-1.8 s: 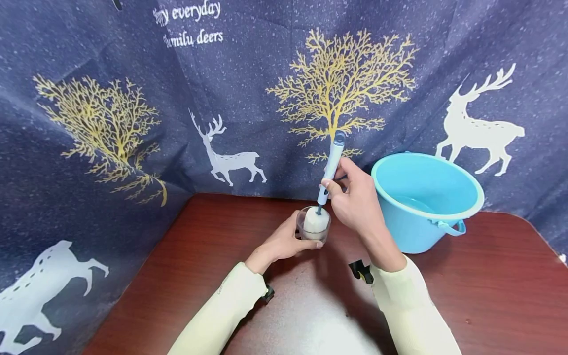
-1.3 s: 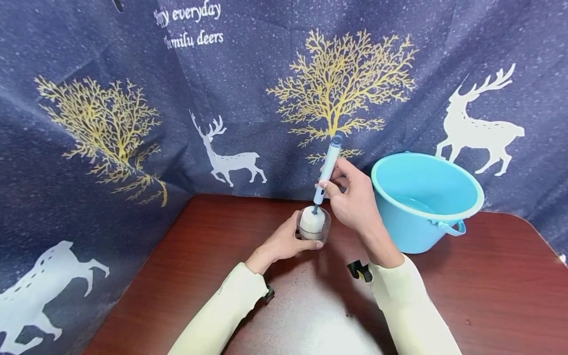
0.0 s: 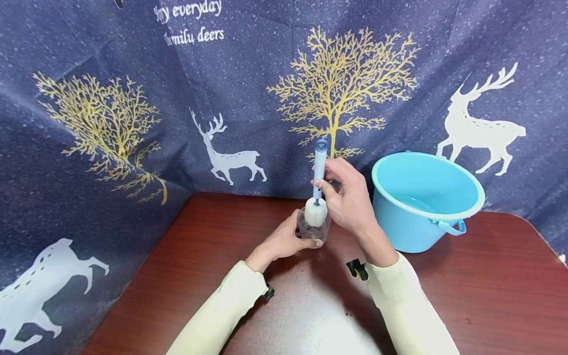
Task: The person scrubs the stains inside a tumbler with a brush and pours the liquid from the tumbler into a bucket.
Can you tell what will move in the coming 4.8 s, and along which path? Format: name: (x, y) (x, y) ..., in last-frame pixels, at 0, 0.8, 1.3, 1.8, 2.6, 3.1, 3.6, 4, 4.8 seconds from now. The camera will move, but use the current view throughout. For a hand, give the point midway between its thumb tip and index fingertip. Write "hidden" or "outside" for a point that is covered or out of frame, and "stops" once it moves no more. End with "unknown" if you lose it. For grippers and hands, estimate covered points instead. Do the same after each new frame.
right hand: (313, 176) (314, 170) (320, 174) (326, 178) (325, 171) (323, 170) (319, 172) stops

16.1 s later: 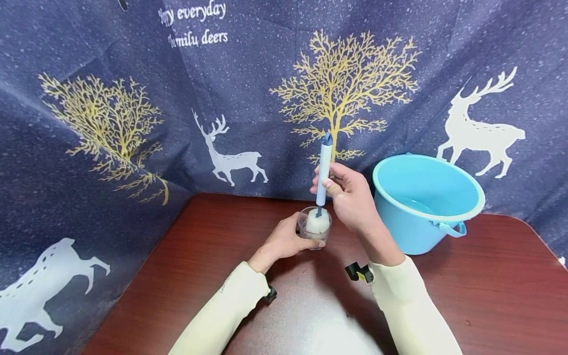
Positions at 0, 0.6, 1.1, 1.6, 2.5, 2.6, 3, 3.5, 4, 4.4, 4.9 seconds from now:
blue-handled sponge brush: (322, 184) (320, 184) (321, 182) (322, 179) (326, 181) (327, 181) (328, 182) (329, 184) (330, 183) (329, 182) (338, 176)
right hand: (317, 177) (317, 174) (320, 168) (320, 168) (323, 169) (323, 169) (323, 169) (325, 170) (326, 168) (327, 166) (337, 161)

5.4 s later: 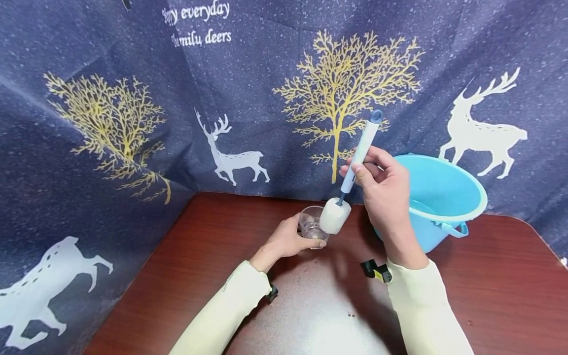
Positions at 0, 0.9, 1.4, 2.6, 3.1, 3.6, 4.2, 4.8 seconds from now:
blue-handled sponge brush: (351, 175) (361, 200) (363, 231) (351, 259) (350, 262) stops
right hand: (352, 156) (358, 182) (361, 200) (345, 226) (345, 232) (347, 231) (347, 236) (348, 237)

